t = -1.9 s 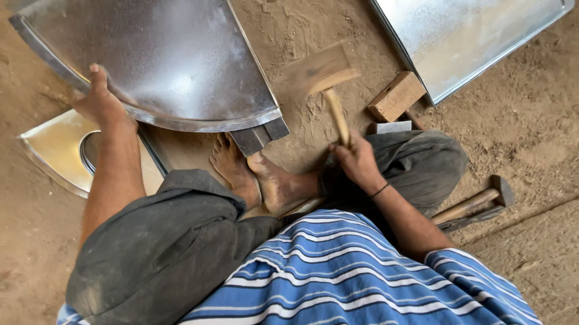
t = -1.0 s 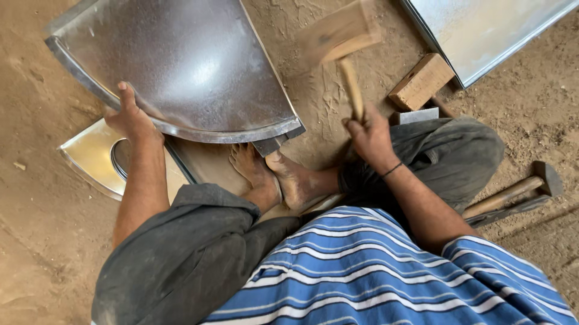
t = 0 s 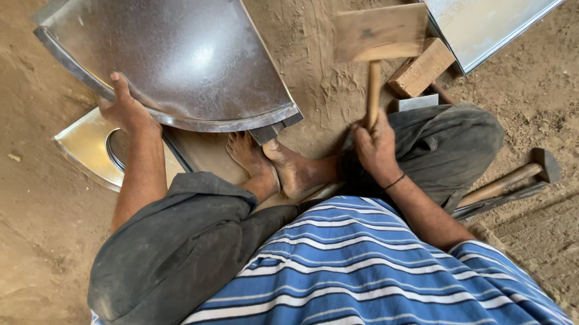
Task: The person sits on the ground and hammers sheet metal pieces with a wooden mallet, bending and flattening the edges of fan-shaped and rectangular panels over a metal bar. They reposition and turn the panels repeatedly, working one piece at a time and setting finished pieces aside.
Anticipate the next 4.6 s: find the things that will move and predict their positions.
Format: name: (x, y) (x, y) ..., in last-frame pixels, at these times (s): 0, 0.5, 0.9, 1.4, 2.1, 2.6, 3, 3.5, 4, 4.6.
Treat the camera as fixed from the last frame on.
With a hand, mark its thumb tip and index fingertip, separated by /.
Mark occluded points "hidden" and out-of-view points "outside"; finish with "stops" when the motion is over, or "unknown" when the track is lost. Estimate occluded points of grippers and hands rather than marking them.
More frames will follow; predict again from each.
wooden mallet: (379, 36) (328, 53) (370, 36) (318, 48) (383, 16) (336, 4) (354, 18) (303, 6) (298, 6) (281, 17)
fan-shaped sheet metal panel: (174, 58) (171, 45) (172, 59) (165, 63) (181, 64) (191, 65) (198, 76) (201, 80) stops
left hand: (113, 69)/(105, 84) (122, 69)/(124, 70) (119, 83)/(118, 78) (125, 86)/(115, 85) (138, 95)/(127, 99) (148, 110)/(136, 106) (151, 115)/(143, 115) (156, 120)/(148, 130) (157, 122)/(149, 130) (153, 121)/(145, 122)
right hand: (355, 127)/(363, 120) (339, 135)/(345, 134) (354, 124)/(363, 123) (338, 122)/(346, 120) (350, 108)/(357, 101) (334, 88)/(343, 83) (324, 58)/(329, 60) (297, 42)/(299, 30) (288, 13)/(296, 16) (316, 85)/(323, 79)

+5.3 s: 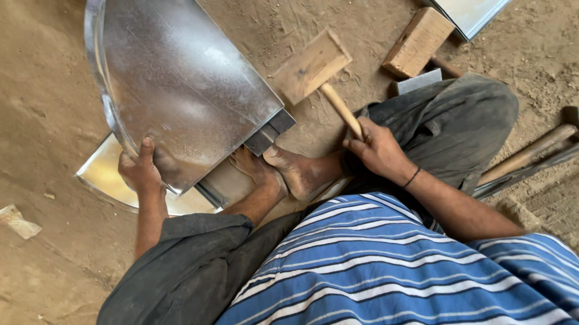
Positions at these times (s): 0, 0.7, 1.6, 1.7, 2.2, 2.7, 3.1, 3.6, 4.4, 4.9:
wooden mallet: (313, 69) (311, 67) (310, 68) (310, 68) (310, 68) (310, 68) (310, 68) (310, 68) (375, 44) (227, 87)
fan-shaped sheet metal panel: (176, 86) (129, 196) (142, 176) (142, 175) (133, 219) stops
fan-shaped sheet metal panel: (470, 11) (470, 11) (470, 11) (470, 11) (470, 11) outside outside (191, 100) (235, 87) (237, 81)
left hand: (151, 138)/(144, 140) (170, 210)/(183, 220) (186, 192)/(192, 208) (176, 190)/(182, 206) (55, 172)/(63, 177) (251, 283)/(219, 241) (302, 228)/(282, 201) (193, 146)/(197, 135) (222, 120)/(233, 113) (223, 116)/(232, 111)
right hand: (346, 143)/(353, 136) (330, 131)/(337, 131) (368, 45)/(380, 27) outside outside outside outside (288, 104)/(293, 102) (359, 142)/(349, 134) (275, 158)/(283, 157)

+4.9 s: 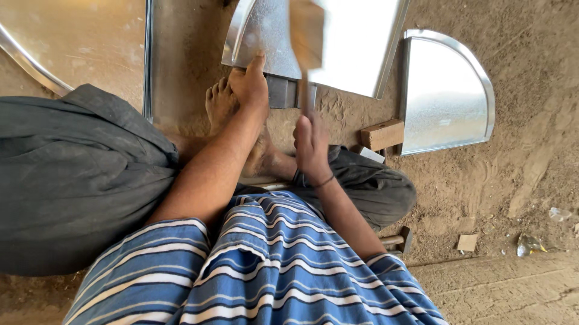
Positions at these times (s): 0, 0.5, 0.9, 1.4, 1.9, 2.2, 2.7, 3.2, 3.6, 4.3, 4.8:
wooden mallet: (307, 36) (311, 20) (291, 36) (306, 21) (297, 14) (299, 16) (308, 16) (319, 26) (318, 30) (321, 41) (322, 39)
fan-shaped sheet metal panel: (333, 41) (344, 42) (332, 35) (338, 37) (332, 26) (334, 24) outside outside outside outside outside
left hand: (260, 49)/(263, 56) (259, 50)/(262, 59) (259, 49)/(262, 52) (258, 51)/(259, 52) (257, 47)/(260, 51) (261, 46)/(260, 60) outside (322, 60)/outside (320, 26)/outside (308, 23)/outside (306, 25)/outside
right hand: (304, 114)/(299, 121) (308, 109)/(302, 128) (299, 112)/(297, 122) (308, 107)/(302, 124) (306, 103)/(301, 122) (307, 105)/(303, 120) (291, 99)/(293, 112) (296, 103)/(299, 114) (293, 110)/(297, 118) stops

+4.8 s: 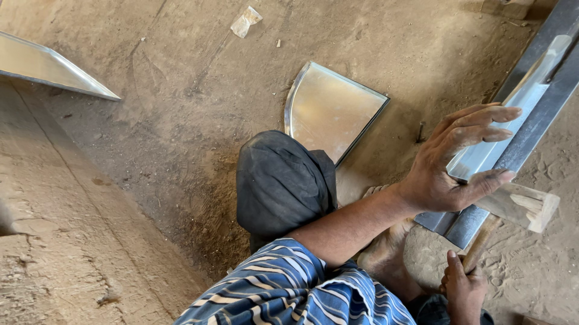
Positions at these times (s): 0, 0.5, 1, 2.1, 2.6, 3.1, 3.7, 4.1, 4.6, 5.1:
wooden mallet: (517, 207) (520, 206) (520, 207) (520, 206) (520, 206) (521, 207) (519, 207) (520, 206) (519, 207) (540, 213)
fan-shaped sheet metal panel: (514, 104) (517, 101) (516, 100) (515, 101) (513, 101) (514, 101) (516, 104) (516, 102) (515, 103) (560, 142)
left hand: (510, 180)/(501, 143) (513, 179)/(502, 142) (511, 178)/(502, 141) (510, 178)/(498, 140) (508, 176)/(497, 140) (507, 176)/(496, 139) (505, 176)/(490, 143) (504, 175)/(491, 138) (503, 178)/(490, 143) (506, 193)/(498, 163)
right hand: (451, 254)/(449, 260) (454, 254)/(454, 262) (454, 255)/(453, 261) (454, 255)/(453, 261) (454, 254)/(453, 262) (455, 255)/(453, 261) (454, 255)/(453, 262) (455, 254)/(453, 260) (455, 255)/(454, 262) (478, 272)/(473, 281)

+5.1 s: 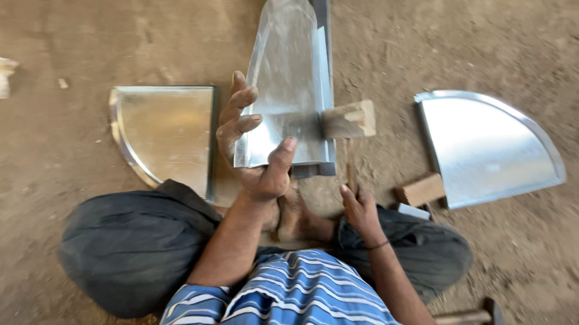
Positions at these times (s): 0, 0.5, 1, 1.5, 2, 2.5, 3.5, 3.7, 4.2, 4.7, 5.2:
wooden mallet: (348, 122) (350, 96) (358, 0) (435, 43) (353, 94) (391, 117) (388, 151) (347, 155) (386, 123) (358, 59) (369, 7)
fan-shaped sheet metal panel: (288, 86) (311, 102) (313, 86) (317, 90) (321, 96) (319, 113) (319, 123) (320, 117) (325, 114) (341, 94) (363, 57)
left hand: (288, 140)/(262, 125) (324, 159)/(306, 148) (325, 154)/(308, 147) (324, 153)/(306, 146) (322, 153)/(307, 149) (321, 155)/(305, 147) (324, 157)/(308, 149) (325, 157)/(310, 149) (330, 155)/(320, 147) (348, 156)/(335, 149) (368, 148)/(359, 137)
right hand: (343, 188)/(345, 195) (357, 165)/(350, 174) (353, 82)/(346, 99) (379, 121)/(366, 131) (361, 161)/(358, 172) (368, 191)/(358, 204) (365, 213)/(356, 217) (354, 214)/(351, 217) (362, 180)/(356, 186) (352, 129)/(347, 148) (358, 74)/(357, 82)

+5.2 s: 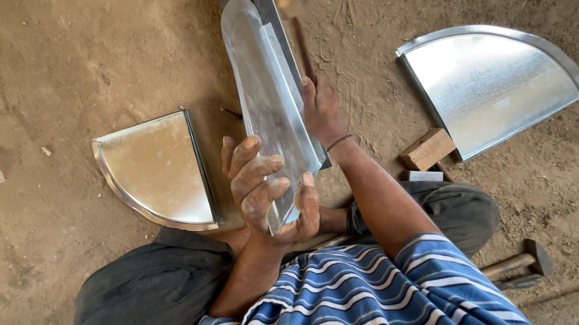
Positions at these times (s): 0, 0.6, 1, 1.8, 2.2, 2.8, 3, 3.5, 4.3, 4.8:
wooden mallet: (293, 9) (302, 38) (319, 98) (322, 163) (316, 152) (309, 137) (307, 135) (295, 113) (300, 108) (292, 108)
fan-shaped sheet metal panel: (270, 108) (282, 117) (295, 118) (291, 137) (253, 141) (236, 128) (230, 138) (211, 131) (261, 111) (219, 94)
left hand: (305, 181)/(283, 187) (306, 185)/(285, 189) (309, 181)/(289, 185) (303, 185)/(283, 191) (309, 188)/(281, 174) (204, 132)/(212, 109) (190, 144)/(202, 115) (208, 159)/(171, 119) (251, 131)/(258, 149) (263, 142)/(262, 155)
right hand: (304, 77)/(309, 81) (323, 115)/(324, 123) (341, 171)/(345, 175) (346, 213)/(349, 215) (338, 198)/(335, 192) (326, 180)/(332, 184) (327, 181)/(334, 185) (327, 170)/(330, 176) (326, 165)/(328, 173) (314, 168)/(317, 177)

